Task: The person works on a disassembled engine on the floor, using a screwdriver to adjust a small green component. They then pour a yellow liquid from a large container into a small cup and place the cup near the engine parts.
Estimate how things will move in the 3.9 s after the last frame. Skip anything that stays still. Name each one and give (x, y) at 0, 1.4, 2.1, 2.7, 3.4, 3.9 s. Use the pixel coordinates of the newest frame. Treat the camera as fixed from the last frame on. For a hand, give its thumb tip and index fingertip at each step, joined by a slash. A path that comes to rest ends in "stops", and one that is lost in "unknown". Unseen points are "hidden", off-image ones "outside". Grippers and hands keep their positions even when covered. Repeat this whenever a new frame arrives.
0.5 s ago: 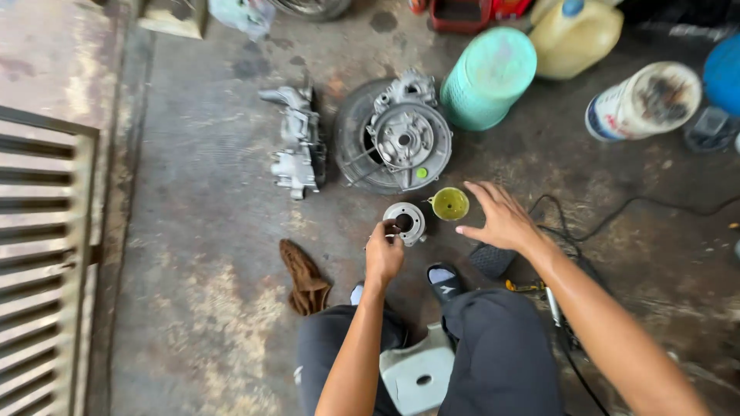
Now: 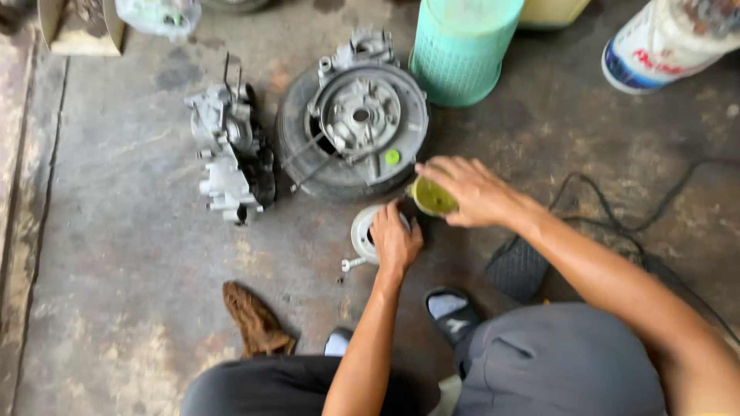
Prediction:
yellow plastic funnel: (432, 195) (476, 185) (523, 59) outside outside outside
left hand: (416, 223)/(402, 201) (443, 232)/(407, 191) (393, 139)/(390, 148) outside outside outside
right hand: (451, 218)/(426, 171) (476, 195)/(491, 185) (508, 96)/(536, 93) outside outside outside

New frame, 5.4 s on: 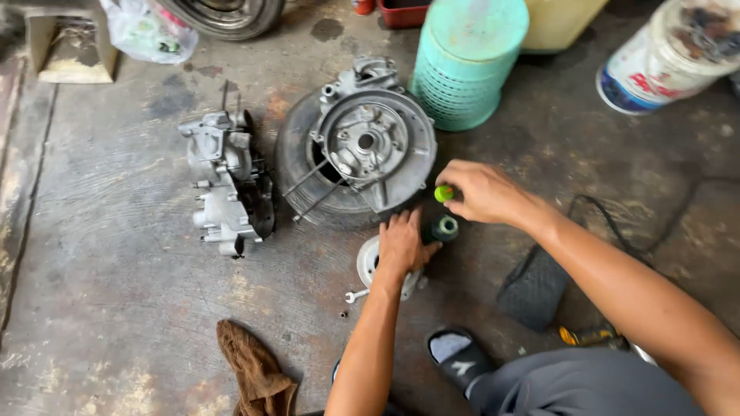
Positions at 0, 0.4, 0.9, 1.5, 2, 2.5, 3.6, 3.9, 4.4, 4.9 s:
small lime-green bottle cap: (443, 193) (436, 229) (440, 225) (437, 225) (439, 227) (438, 223) (434, 221) (435, 226) stops
right hand: (450, 207)/(444, 186) (447, 234)/(439, 224) (433, 236)/(435, 201) (437, 230)/(446, 217) (439, 229)/(444, 221) (430, 231)/(447, 212) (426, 227)/(436, 212) (432, 227)/(433, 218) (431, 221)/(433, 222) (434, 224)/(433, 224)

